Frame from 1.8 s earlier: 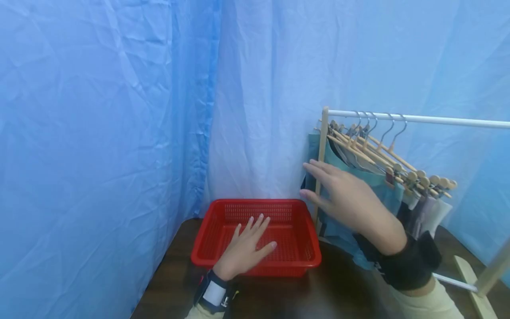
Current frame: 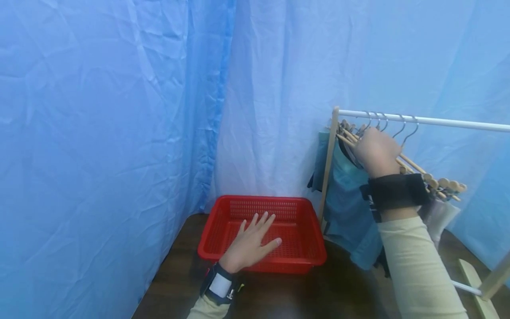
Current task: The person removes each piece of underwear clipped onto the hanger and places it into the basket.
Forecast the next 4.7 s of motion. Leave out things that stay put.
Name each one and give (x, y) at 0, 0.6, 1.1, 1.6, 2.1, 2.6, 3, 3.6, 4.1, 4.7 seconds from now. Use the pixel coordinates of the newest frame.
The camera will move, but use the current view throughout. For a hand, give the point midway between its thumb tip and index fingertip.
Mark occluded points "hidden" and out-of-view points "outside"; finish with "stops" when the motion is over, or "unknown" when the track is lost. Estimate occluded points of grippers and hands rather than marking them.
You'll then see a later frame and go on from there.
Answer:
teal underwear: (351, 202) (351, 200) (356, 197) (360, 198) (366, 200) (373, 204) (383, 212) (389, 219) (401, 233) (395, 253)
wooden clip hanger: (363, 151) (363, 145) (368, 143) (374, 144) (380, 145) (388, 146) (396, 154) (400, 163) (409, 175) (401, 204)
right hand: (357, 149) (358, 147) (367, 140) (376, 143) (383, 150) (391, 152) (398, 158) (405, 173) (417, 182) (411, 205)

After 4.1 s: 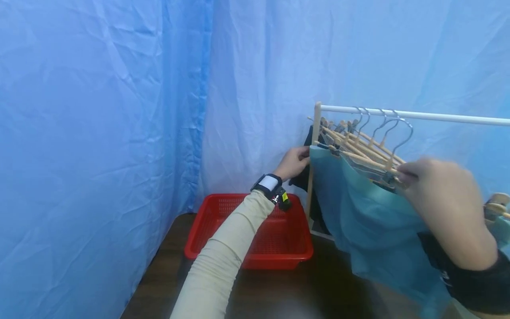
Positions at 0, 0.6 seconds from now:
teal underwear: (381, 227) (374, 247)
wooden clip hanger: (388, 169) (381, 198)
right hand: (396, 176) (390, 199)

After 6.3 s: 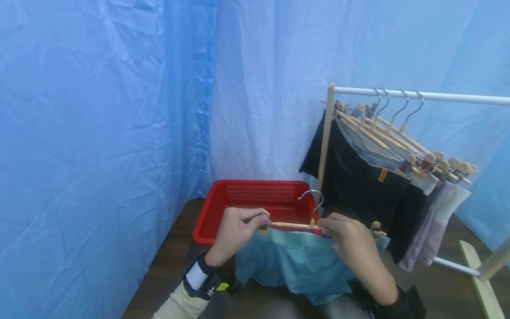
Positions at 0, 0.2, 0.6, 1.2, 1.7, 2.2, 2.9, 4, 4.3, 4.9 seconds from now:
teal underwear: (305, 264) (305, 265) (306, 280) (306, 281) (313, 280) (312, 279) (295, 284) (298, 286) (297, 285) (298, 290)
wooden clip hanger: (312, 227) (312, 227) (309, 229) (308, 228) (310, 231) (313, 238) (335, 270) (353, 277) stops
left hand: (269, 212) (269, 214) (266, 216) (265, 220) (266, 225) (268, 240) (301, 217) (328, 220) stops
right hand: (318, 228) (317, 229) (314, 230) (313, 229) (313, 233) (315, 240) (321, 259) (338, 267) stops

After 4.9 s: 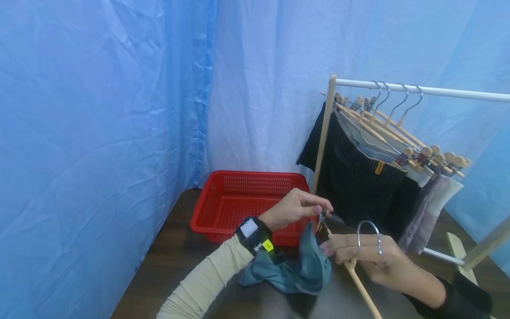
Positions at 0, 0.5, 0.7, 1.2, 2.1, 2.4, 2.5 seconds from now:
wooden clip hanger: (349, 265) (352, 264) (351, 263) (335, 249) (305, 197) (298, 183) hidden
left hand: (327, 208) (331, 209) (331, 210) (326, 203) (292, 206) (289, 210) unknown
right hand: (336, 253) (338, 253) (338, 252) (325, 241) (305, 200) (296, 186) unknown

